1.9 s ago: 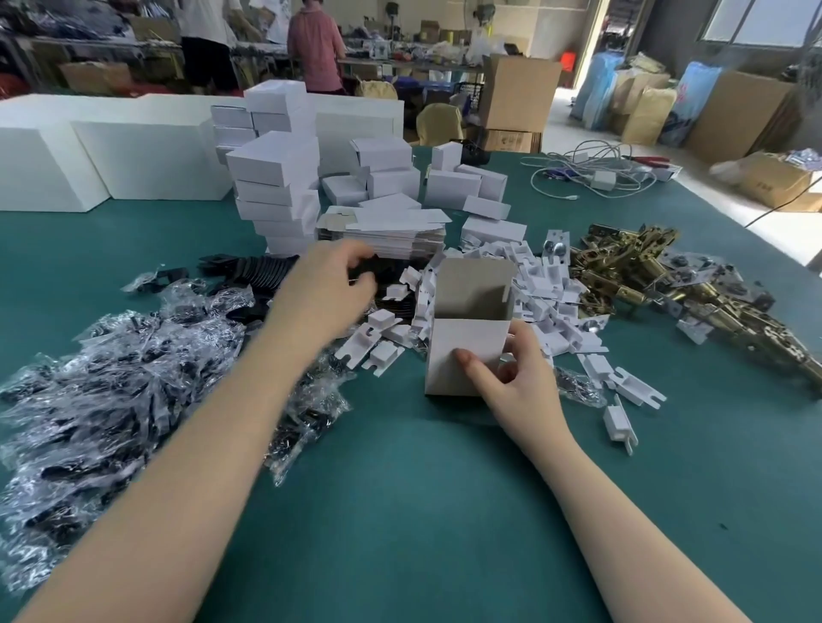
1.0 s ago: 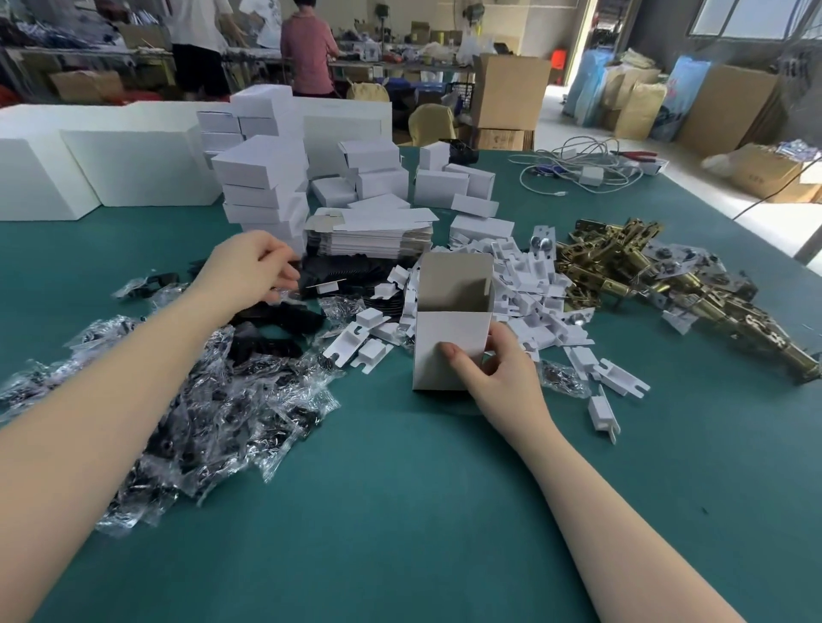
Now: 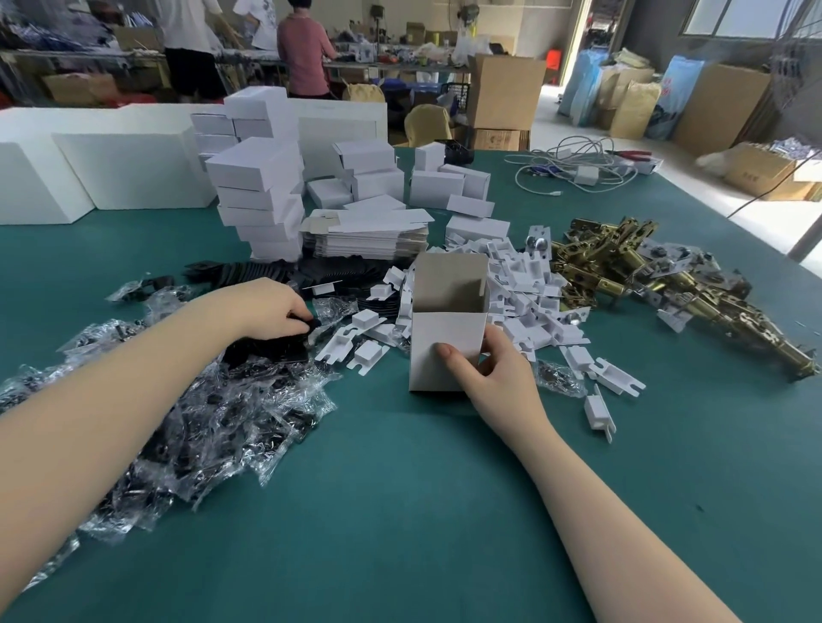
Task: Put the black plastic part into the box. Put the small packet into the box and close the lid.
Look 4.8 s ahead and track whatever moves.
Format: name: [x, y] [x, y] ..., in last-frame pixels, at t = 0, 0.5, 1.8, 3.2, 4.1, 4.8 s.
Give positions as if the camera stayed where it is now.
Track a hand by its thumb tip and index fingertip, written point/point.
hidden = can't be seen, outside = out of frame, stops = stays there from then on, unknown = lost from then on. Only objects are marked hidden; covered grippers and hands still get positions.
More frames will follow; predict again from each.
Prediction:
white cardboard box: [448, 338] [449, 336] [445, 321] [445, 322] [443, 320] [441, 317]
black plastic part: [295, 326] [304, 320] [350, 246] [453, 275] [452, 275] hidden
left hand: [309, 325]/[315, 317] [315, 327]/[313, 306] [366, 248]/[357, 227] [472, 269]/[465, 267] [460, 264]/[461, 263] [462, 269]/[460, 281]
right hand: [443, 343]/[451, 335] [443, 342]/[448, 331] [433, 336]/[452, 309] [435, 334]/[453, 313] [435, 331]/[454, 306] [446, 322]/[456, 303]

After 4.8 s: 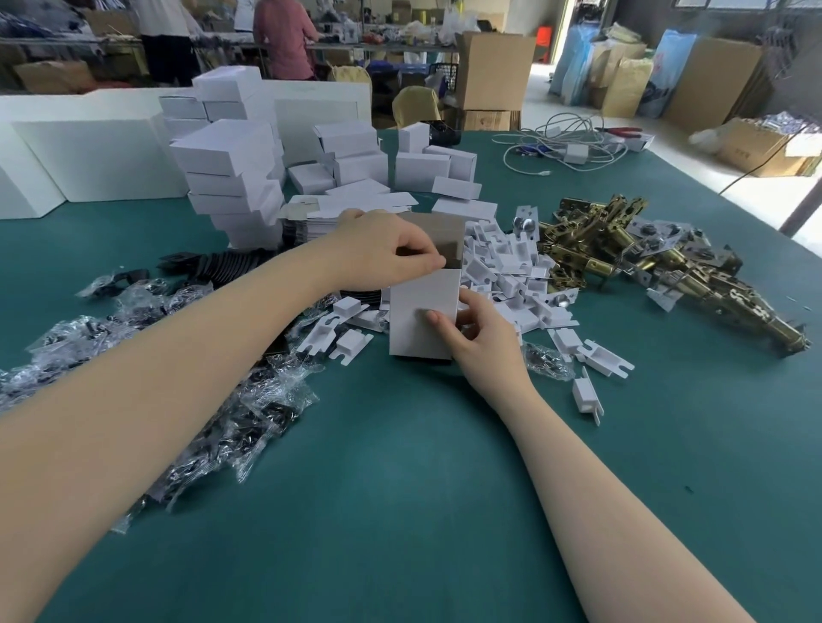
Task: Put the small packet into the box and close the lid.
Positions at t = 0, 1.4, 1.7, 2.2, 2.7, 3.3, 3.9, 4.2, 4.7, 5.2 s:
white cardboard box: [424, 303] [428, 303] [427, 303] [424, 303] [424, 303] [429, 305] [430, 317] stops
small clear packet of screws: hidden [220, 309] [315, 181] [425, 250] hidden hidden hidden hidden hidden hidden
left hand: [443, 253]/[442, 265] [223, 290]/[241, 280] [296, 197]/[307, 163] [399, 242]/[412, 236] [414, 246]/[426, 229] [402, 266]/[394, 234] [392, 275]/[415, 275] [398, 273]/[380, 233] [407, 298]/[411, 282] [405, 277]/[406, 259]
right hand: [429, 309]/[440, 289] [428, 318]/[442, 292] [428, 317]/[442, 292] [426, 317]/[437, 293] [424, 314]/[436, 295] [426, 321]/[459, 264] [460, 276]/[438, 280] [457, 272]/[461, 239] [439, 297]/[447, 288] [441, 278]/[450, 263]

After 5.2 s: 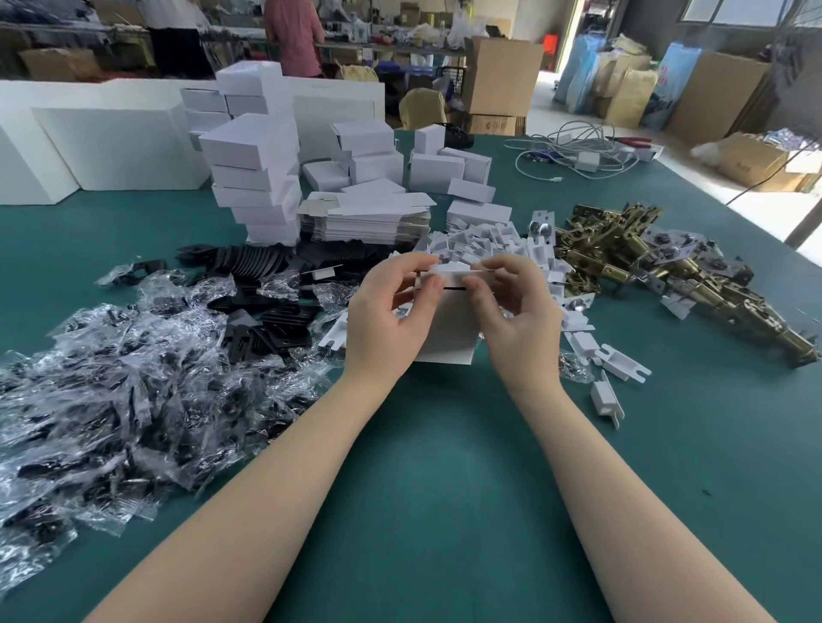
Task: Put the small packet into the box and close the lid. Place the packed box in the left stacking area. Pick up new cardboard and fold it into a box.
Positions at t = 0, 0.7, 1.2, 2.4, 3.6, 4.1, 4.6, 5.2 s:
white cardboard box: [448, 317] [448, 318] [449, 312] [154, 202] [217, 227] stops
white folding cardboard box: [372, 203] [372, 203] [372, 203] [372, 203] [372, 203] [376, 198] [458, 256] [451, 281]
left hand: [433, 276]/[435, 258] [430, 281]/[433, 274] [441, 314]/[415, 263] [154, 208]/[134, 204] [322, 121]/[308, 68] [351, 168]/[358, 172] [444, 281]/[456, 268] [440, 330]/[447, 294]
right hand: [469, 278]/[480, 263] [468, 286]/[474, 281] [449, 345]/[468, 272] [441, 337]/[454, 291] [438, 336]/[441, 307] [442, 333]/[440, 316] [449, 320]/[453, 275] [466, 317]/[485, 283]

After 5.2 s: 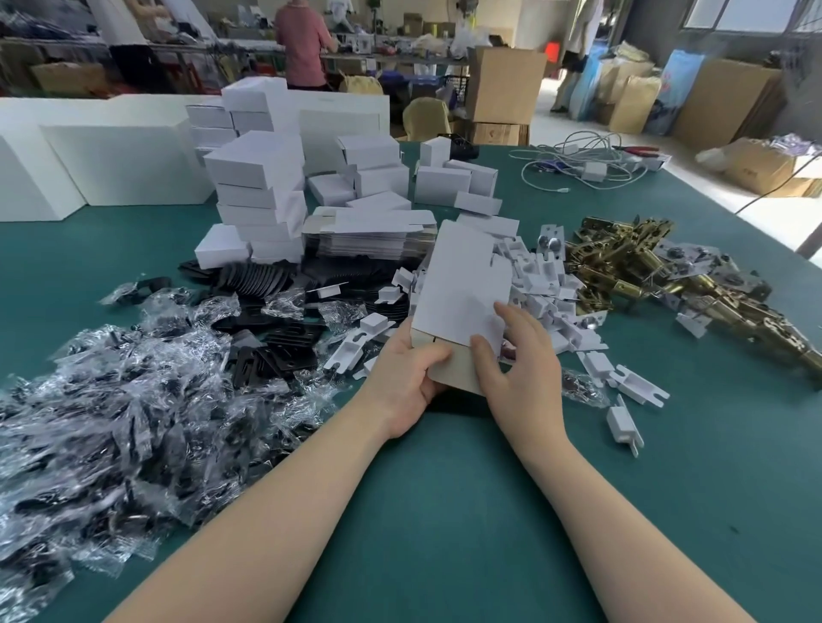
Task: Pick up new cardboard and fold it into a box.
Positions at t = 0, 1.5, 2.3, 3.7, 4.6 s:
white folding cardboard box: [460, 301] [474, 306] [466, 334] [468, 307] [470, 311]
left hand: [449, 350]/[456, 313] [463, 314]/[450, 293] [449, 320]/[458, 331] [446, 317]/[440, 289] [463, 345]/[449, 309]
right hand: [476, 338]/[494, 302] [511, 341]/[507, 294] [493, 321]/[488, 355] [497, 334]/[487, 300] [489, 351]/[499, 323]

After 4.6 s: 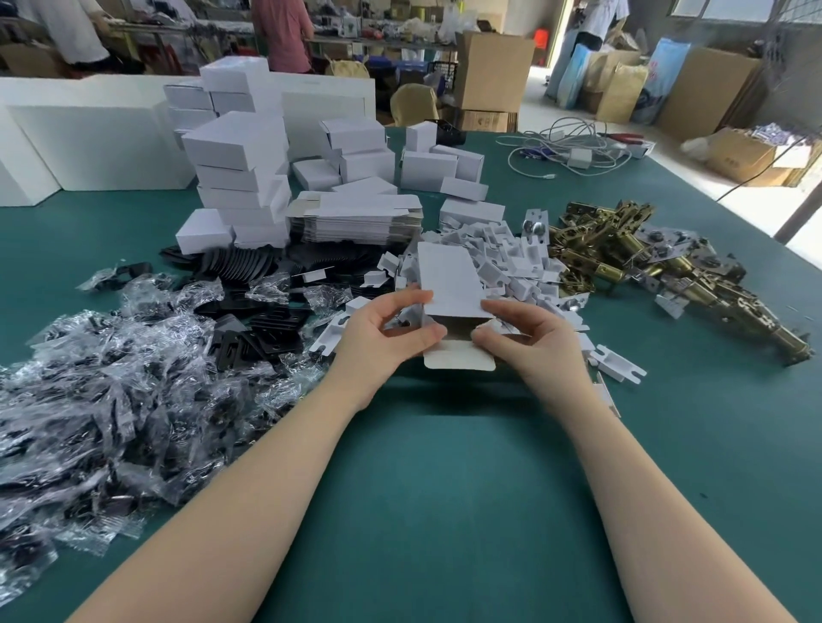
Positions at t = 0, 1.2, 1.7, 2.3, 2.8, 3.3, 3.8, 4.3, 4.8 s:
white folding cardboard box: [453, 293] [456, 286] [454, 290] [449, 276] [446, 277] [449, 278] stops
left hand: [447, 326]/[433, 290] [452, 313]/[447, 297] [435, 300]/[443, 303] [438, 315]/[436, 291] [435, 323]/[433, 284] [435, 316]/[436, 282] [437, 318]/[438, 285] [442, 318]/[440, 287] [457, 330]/[449, 293]
right hand: [472, 332]/[482, 304] [475, 310]/[485, 282] [474, 306]/[480, 316] [472, 310]/[480, 292] [465, 320]/[474, 286] [468, 316]/[479, 285] [468, 318]/[478, 287] [469, 315]/[479, 288] [481, 303]/[493, 283]

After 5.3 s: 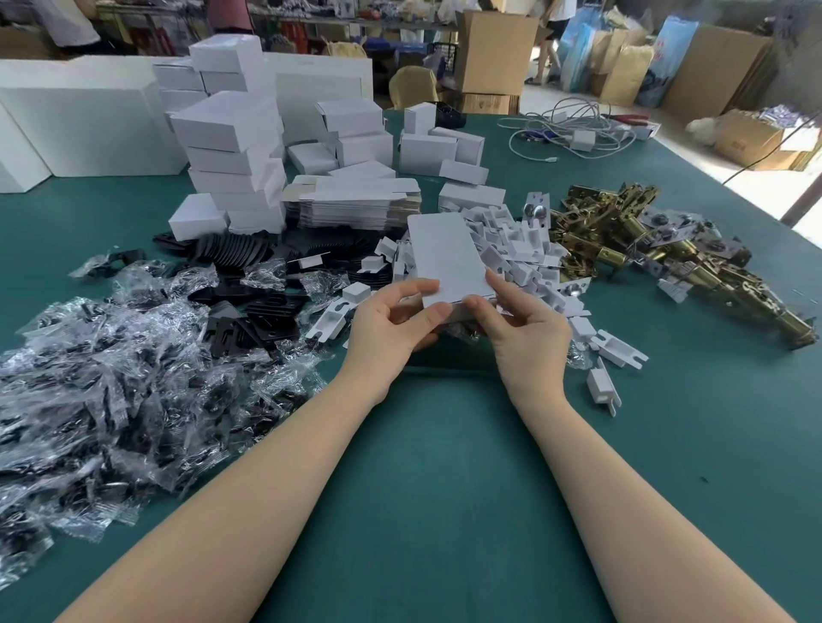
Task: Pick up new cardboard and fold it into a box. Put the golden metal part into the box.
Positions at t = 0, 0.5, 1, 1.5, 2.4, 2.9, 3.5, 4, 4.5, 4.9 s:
white folding cardboard box: [450, 265] [450, 268] [447, 263] [462, 291] [459, 303] stops
golden metal latch: hidden hidden hidden hidden hidden hidden hidden [572, 239] [620, 250] [487, 187]
left hand: [446, 304]/[440, 285] [443, 297]/[442, 280] [417, 297]/[445, 284] [411, 268]/[397, 246] [453, 312]/[445, 283] [455, 321]/[451, 289] [454, 317]/[451, 285] [453, 319]/[449, 286] [453, 315]/[449, 283] [450, 318]/[449, 290]
right hand: [470, 295]/[487, 267] [482, 288]/[491, 267] [465, 281]/[470, 272] [462, 308]/[480, 278] [452, 328]/[464, 284] [632, 278]/[629, 245] [603, 241]/[569, 217] [600, 239]/[596, 246] [620, 223]/[624, 219] [514, 150]/[504, 131]

